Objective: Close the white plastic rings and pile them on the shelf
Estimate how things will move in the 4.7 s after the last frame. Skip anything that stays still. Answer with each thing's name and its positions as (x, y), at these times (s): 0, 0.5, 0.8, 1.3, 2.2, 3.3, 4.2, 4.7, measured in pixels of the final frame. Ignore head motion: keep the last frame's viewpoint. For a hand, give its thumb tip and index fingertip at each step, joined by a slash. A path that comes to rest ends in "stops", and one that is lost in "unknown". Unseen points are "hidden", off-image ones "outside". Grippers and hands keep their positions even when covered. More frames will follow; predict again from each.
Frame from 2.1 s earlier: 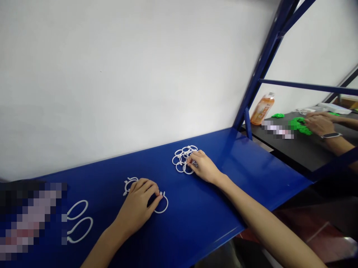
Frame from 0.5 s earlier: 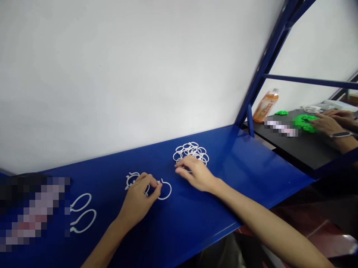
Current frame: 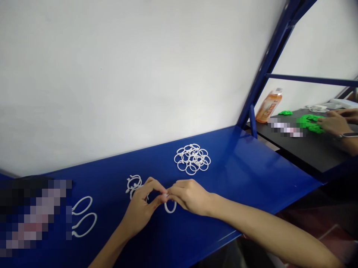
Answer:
white plastic ring: (170, 203) (172, 205) (168, 194) (194, 155) hidden hidden hidden hidden
white plastic ring: hidden hidden hidden hidden (141, 184) (149, 179) (163, 184) (170, 200)
left hand: (167, 193)/(164, 194) (168, 193)/(164, 199) (163, 187)/(162, 187) (144, 189)/(149, 187) (138, 178)/(133, 184) (150, 174)/(146, 185) (160, 187)/(159, 181) (164, 195)/(163, 200)
right hand: (168, 197)/(168, 198) (170, 198)/(171, 197) (169, 189)/(164, 186) (191, 153)/(191, 154) (162, 199)/(156, 187) (166, 197)/(161, 195) (168, 186)/(162, 181) (170, 195)/(166, 197)

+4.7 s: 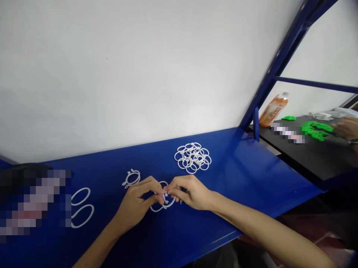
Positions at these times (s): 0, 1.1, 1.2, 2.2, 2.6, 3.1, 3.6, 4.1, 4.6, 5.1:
white plastic ring: (169, 198) (189, 157) (189, 155) hidden hidden hidden hidden hidden hidden hidden
white plastic ring: (162, 188) (162, 188) (162, 188) (167, 186) (169, 185) (163, 184) (166, 202) (165, 198) (189, 152) hidden
white plastic ring: (157, 204) (157, 204) (157, 204) (157, 204) (153, 190) hidden hidden hidden (145, 189) (160, 191)
left hand: (163, 193)/(162, 197) (163, 200)/(168, 179) (163, 201)/(168, 182) (162, 187)/(161, 193) (155, 181)/(162, 183) (162, 188)/(164, 182) (161, 188)/(161, 193) (160, 185)/(159, 187) (150, 186)/(157, 184) (154, 182)/(148, 192)
right hand: (170, 193)/(165, 194) (185, 156)/(184, 156) (188, 152)/(185, 151) (166, 197)/(163, 191) (166, 192)/(167, 185) (166, 188)/(165, 184) (166, 194)/(165, 197) (166, 191)/(164, 193) (188, 151)/(188, 153) (165, 183)/(166, 179)

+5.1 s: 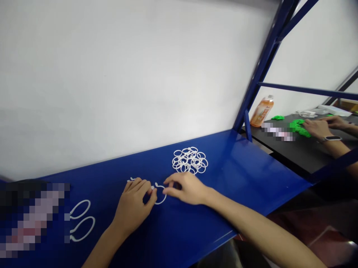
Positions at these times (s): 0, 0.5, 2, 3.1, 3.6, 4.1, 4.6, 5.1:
white plastic ring: (159, 194) (168, 199) hidden hidden hidden hidden hidden hidden
white plastic ring: (132, 186) (132, 186) (135, 194) (159, 189) (165, 186) (161, 194) (163, 193) (191, 156)
white plastic ring: (132, 187) (132, 187) (134, 196) (153, 190) (139, 185) stops
left hand: (154, 188)/(148, 198) (163, 195)/(161, 201) (131, 188)/(144, 179) (150, 188)/(156, 191) (135, 187)/(144, 173) (154, 190)/(156, 194) (157, 190)/(160, 190) (142, 184)/(134, 176)
right hand: (164, 188)/(165, 184) (169, 194)/(162, 195) (171, 170)/(171, 170) (159, 198)/(162, 193) (167, 193)/(166, 192) (164, 191)/(162, 194) (165, 190)/(163, 193) (189, 154)/(188, 153)

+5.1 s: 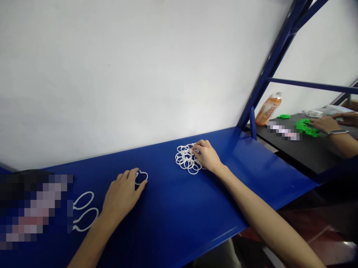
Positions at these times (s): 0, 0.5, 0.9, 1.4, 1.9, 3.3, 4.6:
white plastic ring: (141, 178) (165, 183) (169, 194) (192, 155) (200, 151) hidden hidden
white plastic ring: (83, 200) (83, 200) (83, 200) (83, 200) hidden (169, 194) (169, 195)
left hand: (146, 178)/(138, 170) (167, 186)/(164, 170) (163, 185)/(164, 191) (135, 173)/(125, 167) (143, 176)/(141, 173) (165, 185)/(163, 189) (162, 188)/(164, 190)
right hand: (193, 150)/(192, 149) (170, 180)/(169, 178) (172, 188)/(170, 192) (192, 153)/(188, 154) (199, 149)/(197, 151) (171, 187)/(168, 190) (172, 187)/(167, 193)

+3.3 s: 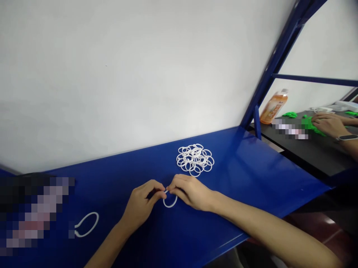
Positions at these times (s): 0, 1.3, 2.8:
white plastic ring: (87, 224) (87, 224) (155, 181)
left hand: (165, 189)/(163, 193) (162, 193)/(164, 195) (158, 187)/(155, 174)
right hand: (171, 191)/(168, 194) (172, 192)/(167, 197) (174, 180)/(172, 177)

